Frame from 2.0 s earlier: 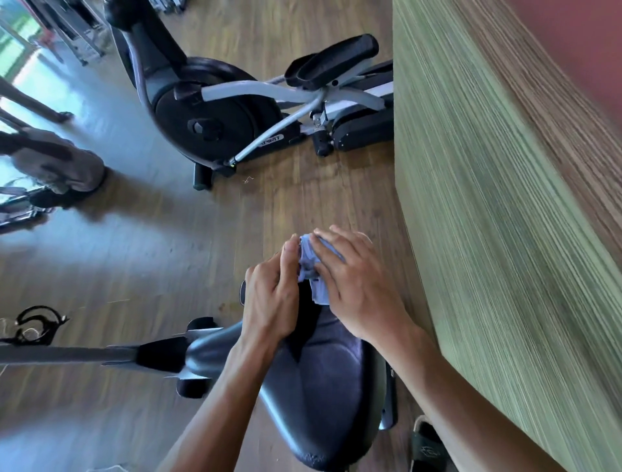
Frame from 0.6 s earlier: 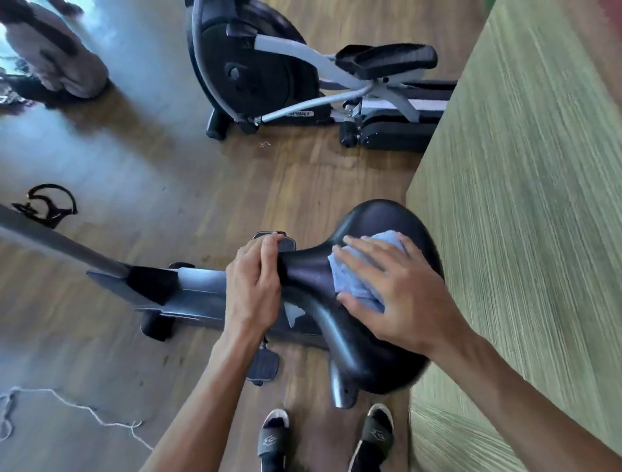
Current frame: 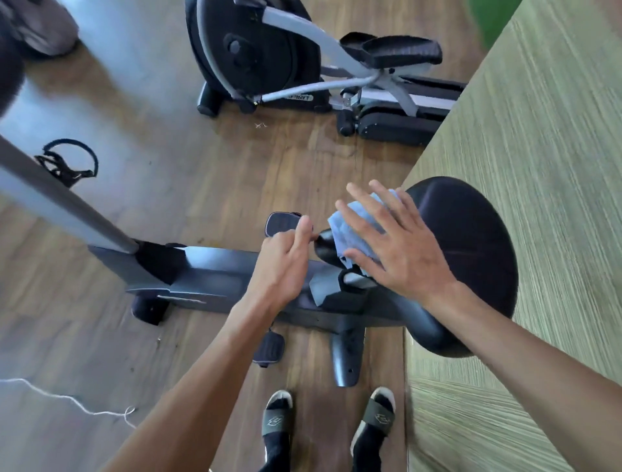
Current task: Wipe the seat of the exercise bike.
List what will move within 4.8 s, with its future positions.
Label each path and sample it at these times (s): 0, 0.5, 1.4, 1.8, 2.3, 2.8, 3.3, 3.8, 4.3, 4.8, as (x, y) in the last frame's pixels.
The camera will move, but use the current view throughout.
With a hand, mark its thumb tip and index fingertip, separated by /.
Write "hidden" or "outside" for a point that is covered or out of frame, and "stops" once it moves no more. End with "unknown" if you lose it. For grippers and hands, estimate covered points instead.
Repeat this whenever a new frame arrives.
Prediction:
light blue cleaning cloth: (358, 228) (350, 229) (379, 254) (364, 234) (435, 285) (442, 300) (451, 320) (468, 333) (497, 330) (484, 342)
left hand: (308, 212)/(319, 250) (278, 210)/(306, 227) (288, 224)/(315, 243) (287, 221)/(315, 237) (298, 231)/(310, 257) (304, 234)/(312, 247) (331, 222)/(339, 250) (441, 229)/(421, 258) (491, 250)/(476, 237) (501, 268)/(460, 278)
right hand: (347, 241)/(346, 200) (324, 251)/(318, 230) (368, 277)/(347, 264) (341, 264)/(330, 264) (390, 299)/(382, 293) (404, 319)/(396, 309) (420, 324)/(411, 304) (454, 318)/(468, 304) (513, 318)/(522, 315) (496, 341)/(514, 333)

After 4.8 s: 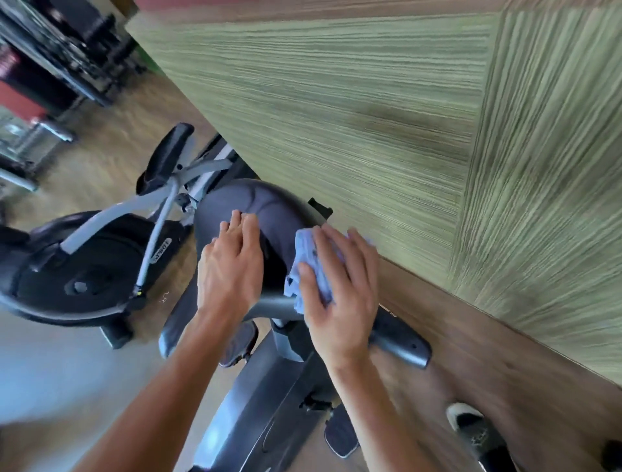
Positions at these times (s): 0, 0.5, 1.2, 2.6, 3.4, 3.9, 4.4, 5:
light blue cleaning cloth: (311, 269) (317, 233) (251, 193) (228, 236) (208, 224) (252, 263) (243, 233) (244, 224)
left hand: (247, 220)/(252, 254) (247, 210)/(263, 246) (251, 187)/(257, 212) (215, 214)/(207, 214) (218, 184)/(194, 200) (276, 228)/(241, 233) (269, 199)/(243, 209) (266, 189)/(246, 204)
right hand: (310, 259)/(319, 235) (316, 211)/(309, 204) (235, 179)/(238, 179) (231, 206)/(221, 196) (254, 156)/(242, 176) (256, 144)/(237, 176) (280, 130)/(262, 166) (276, 137)/(265, 167)

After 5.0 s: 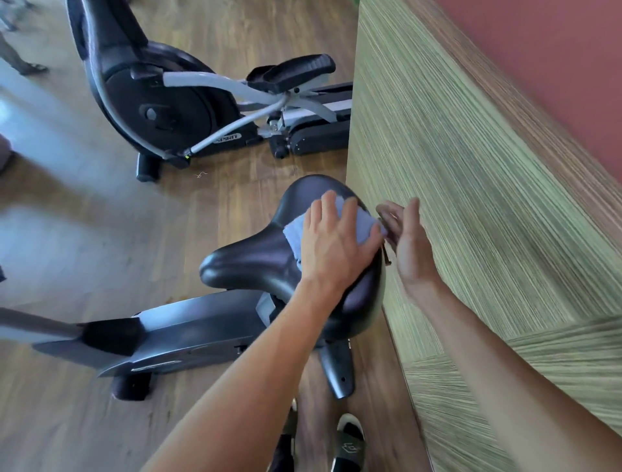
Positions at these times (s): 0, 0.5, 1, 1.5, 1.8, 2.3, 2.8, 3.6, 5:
light blue cleaning cloth: (330, 232) (218, 261) (252, 234) (274, 213) (277, 205) (314, 212) (326, 204) (337, 202) (303, 287)
left hand: (368, 225)/(343, 218) (217, 239)/(207, 241) (286, 195)/(274, 214) (295, 193)/(280, 181) (317, 183)/(297, 187) (350, 223)/(347, 205) (369, 214)/(357, 187) (382, 211)/(367, 195) (355, 284)/(339, 268)
right hand: (411, 200)/(379, 202) (312, 210)/(315, 193) (310, 207)/(317, 190) (319, 201)/(332, 187) (320, 191)/(334, 176) (417, 209)/(399, 195) (407, 216)/(384, 210) (435, 218)/(387, 220) (398, 260)/(372, 250)

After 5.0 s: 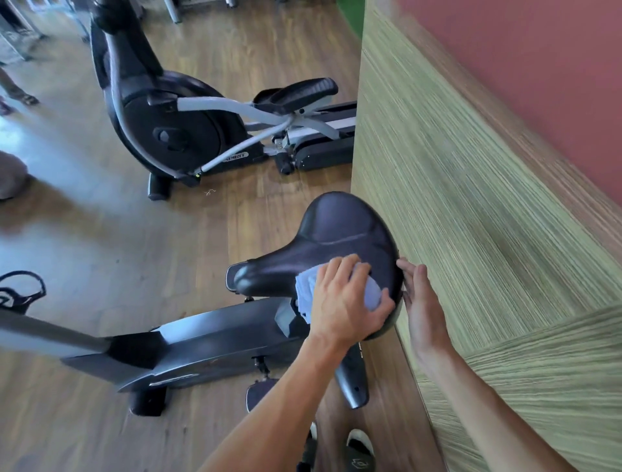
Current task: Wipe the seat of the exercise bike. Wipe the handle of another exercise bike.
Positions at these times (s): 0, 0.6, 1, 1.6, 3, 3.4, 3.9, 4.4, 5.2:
light blue cleaning cloth: (333, 292) (453, 345) outside hidden hidden hidden hidden hidden hidden
left hand: (381, 288)/(365, 275) (500, 274)/(476, 286) unknown
right hand: (420, 265)/(393, 258) (468, 318)/(466, 301) unknown

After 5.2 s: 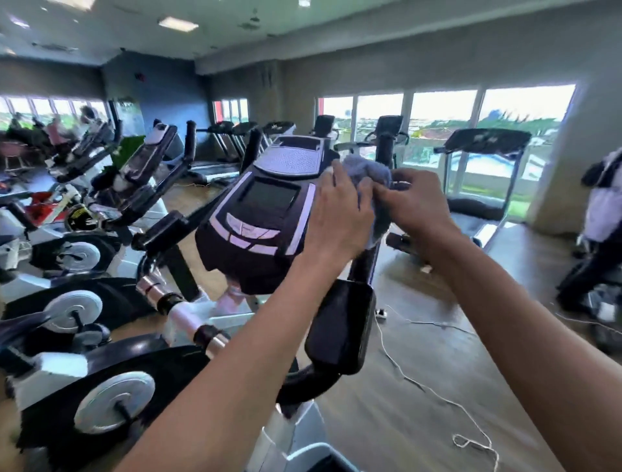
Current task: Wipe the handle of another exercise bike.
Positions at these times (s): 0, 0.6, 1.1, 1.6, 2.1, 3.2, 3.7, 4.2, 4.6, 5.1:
light blue cleaning cloth: (363, 190) (369, 180) (366, 202) (367, 216) (366, 203) (389, 188) (389, 189) (385, 168) (383, 199) (379, 208)
left hand: (363, 182)/(339, 167) (395, 173)/(354, 159) (386, 204)/(355, 180) (380, 218)/(359, 190) (381, 200)/(370, 168) (413, 213)/(413, 195) (402, 210)/(415, 200) (411, 192)/(423, 169) (419, 217)/(408, 214) (407, 224)/(403, 223)
right hand: (363, 183)/(369, 187) (412, 126)/(398, 137) (385, 134)/(373, 135) (386, 132)/(377, 130) (385, 132)/(373, 142) (409, 111)/(377, 133) (408, 113)/(376, 134) (408, 105)/(377, 134) (406, 109)/(377, 138) (405, 113)/(377, 135)

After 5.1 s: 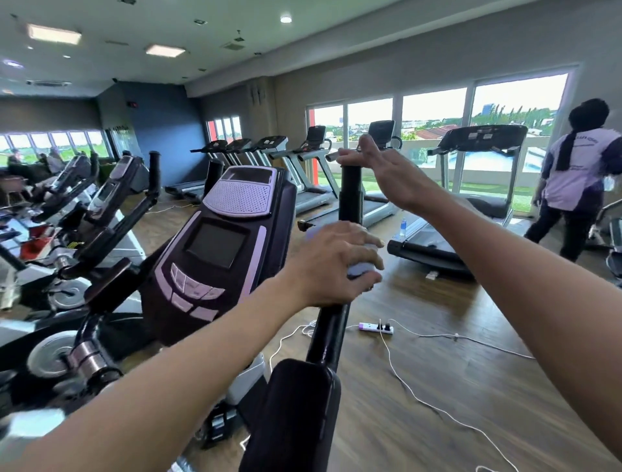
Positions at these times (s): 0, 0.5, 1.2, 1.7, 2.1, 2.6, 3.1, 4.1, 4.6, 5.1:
light blue cleaning cloth: (345, 254) (342, 338) (333, 266) (334, 264) (327, 275) (333, 264) (343, 274) (340, 248) (339, 273) (312, 322)
left hand: (380, 274)/(377, 270) (375, 320)/(394, 295) (365, 275)/(326, 232) (366, 282)/(329, 223) (373, 273)/(353, 220) (381, 275)/(366, 228) (392, 303)/(382, 256) (370, 256)/(372, 223) (370, 280)/(375, 260) (357, 343)/(381, 323)
right hand: (364, 136)/(337, 163) (353, 158)/(344, 165) (357, 159)/(345, 158) (352, 160)/(338, 161) (350, 162)/(340, 158) (347, 165)/(342, 156) (349, 166)/(342, 157) (353, 165)/(342, 159) stops

